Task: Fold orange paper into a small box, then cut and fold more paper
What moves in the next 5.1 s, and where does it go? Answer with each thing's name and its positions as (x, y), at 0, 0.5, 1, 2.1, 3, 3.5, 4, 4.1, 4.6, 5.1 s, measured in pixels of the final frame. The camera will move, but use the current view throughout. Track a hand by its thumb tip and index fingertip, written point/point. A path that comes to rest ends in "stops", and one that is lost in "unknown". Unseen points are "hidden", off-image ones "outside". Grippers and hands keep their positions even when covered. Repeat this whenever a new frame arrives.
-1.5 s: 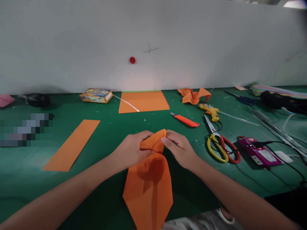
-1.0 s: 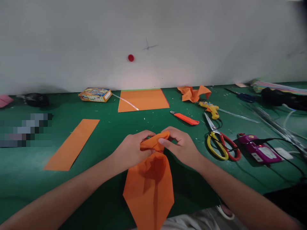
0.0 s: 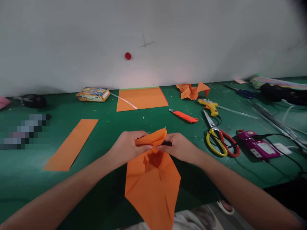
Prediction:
left hand: (152, 145)/(149, 143) (151, 144)/(141, 147) (151, 143)/(144, 144) (146, 139)/(143, 128) (150, 144)/(147, 147) (152, 143)/(150, 146) (153, 141)/(146, 144) (152, 140)/(144, 144) (152, 140)/(147, 143) (150, 144)/(144, 131)
right hand: (158, 147)/(155, 149) (161, 147)/(153, 146) (162, 146)/(151, 139) (159, 144)/(158, 133) (159, 145)/(163, 144) (156, 148)/(153, 139) (155, 146)/(154, 144) (155, 146)/(154, 144) (155, 146)/(151, 143) (153, 150)/(151, 150)

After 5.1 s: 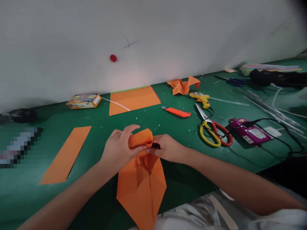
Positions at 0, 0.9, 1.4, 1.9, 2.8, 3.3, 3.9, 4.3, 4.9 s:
creased orange origami paper: (143, 174) (150, 177) (150, 176) (152, 177) (150, 178) (150, 176) (151, 168) (153, 156) (151, 170)
left hand: (144, 145)/(137, 133) (147, 145)/(138, 145) (145, 144)/(136, 146) (144, 145)/(134, 147) (145, 146)/(134, 148) (145, 147)/(134, 149) (144, 143)/(139, 137) (138, 138)/(134, 137) (145, 146)/(145, 147)
right hand: (147, 150)/(145, 151) (151, 136)/(145, 138) (148, 149)/(151, 152) (154, 154)/(155, 156) (149, 147)/(158, 154) (150, 146)/(152, 151) (153, 140)/(165, 146) (158, 129)/(171, 135) (156, 141)/(160, 147)

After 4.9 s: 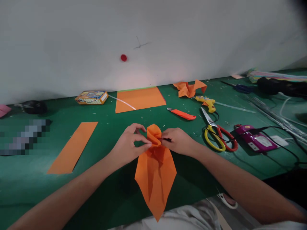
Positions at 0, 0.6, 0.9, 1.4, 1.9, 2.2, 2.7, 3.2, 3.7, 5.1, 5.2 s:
creased orange origami paper: (155, 167) (151, 168) (153, 171) (157, 168) (157, 167) (156, 165) (157, 159) (155, 156) (158, 157) stops
left hand: (150, 144)/(150, 145) (154, 147)/(149, 139) (155, 147)/(152, 142) (155, 147)/(153, 144) (153, 145)/(149, 149) (154, 145)/(154, 129) (153, 139)/(147, 132) (150, 135)/(147, 135) (152, 137)/(149, 137) (153, 139)/(151, 138) (154, 139)/(152, 138)
right hand: (161, 140)/(165, 146) (156, 141)/(160, 149) (159, 149)/(158, 147) (161, 147)/(155, 141) (161, 145)/(151, 136) (160, 144)/(156, 138) (161, 139)/(162, 140) (161, 139)/(159, 124) (161, 137)/(158, 129) (161, 135)/(158, 137) (161, 136)/(160, 136)

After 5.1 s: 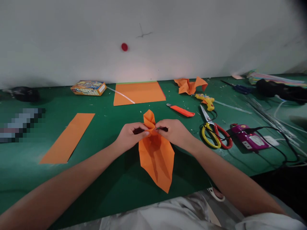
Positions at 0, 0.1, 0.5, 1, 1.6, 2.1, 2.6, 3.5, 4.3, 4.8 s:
left hand: (151, 133)/(148, 132) (152, 134)/(149, 133) (152, 135)/(151, 134) (151, 134)/(154, 135) (150, 131)/(145, 117) (152, 134)/(152, 135) unknown
right hand: (159, 130)/(156, 132) (159, 131)/(158, 131) (159, 132)/(157, 125) (156, 135)/(151, 126) (156, 135)/(151, 124) (156, 135)/(151, 124) (158, 133)/(154, 122) (161, 130)/(158, 131) stops

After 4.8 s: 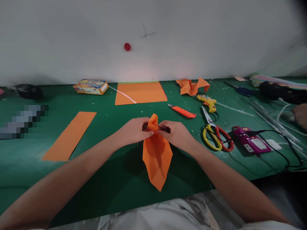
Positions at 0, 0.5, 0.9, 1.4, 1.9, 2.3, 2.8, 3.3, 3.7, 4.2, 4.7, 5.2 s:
creased orange origami paper: (157, 152) (154, 152) (155, 152) (155, 151) (156, 150) (156, 145) (156, 147) (160, 147) (159, 147) (156, 148) (161, 148) (154, 152)
left hand: (153, 133)/(152, 131) (149, 132)/(149, 131) (150, 131)/(148, 134) (150, 131)/(147, 133) (148, 135)/(154, 134) (151, 127)/(145, 121) (152, 130)/(150, 123) (154, 134)/(153, 127) (155, 131)/(155, 126) (154, 127)/(151, 131) (155, 130)/(150, 131) (155, 132)/(155, 124)
right hand: (159, 131)/(157, 130) (159, 131)/(158, 132) (159, 132)/(159, 132) (159, 131)/(156, 125) (161, 130)/(158, 124) (163, 127)/(160, 125) (162, 130)/(157, 132) (159, 129)/(156, 131) (161, 130)/(163, 122) (161, 130)/(159, 123) (163, 129)/(159, 122) (161, 131)/(163, 133)

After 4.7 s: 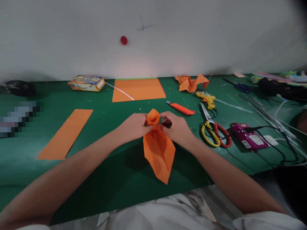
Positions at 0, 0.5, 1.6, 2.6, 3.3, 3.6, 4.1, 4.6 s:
creased orange origami paper: (159, 146) (152, 149) (154, 152) (151, 149) (147, 150) (153, 155) (150, 158) (142, 157)
left hand: (153, 127)/(148, 129) (153, 129)/(153, 121) (145, 131)/(141, 135) (144, 127)/(154, 129) (149, 129)/(153, 129) (150, 131)/(152, 131) (145, 133)/(145, 136) (140, 134)/(141, 137)
right hand: (162, 126)/(158, 120) (159, 128)/(161, 130) (160, 129)/(156, 130) (164, 128)/(159, 128) (158, 132)/(154, 129) (161, 131)/(156, 132) (158, 134)/(157, 137) (156, 135)/(152, 136)

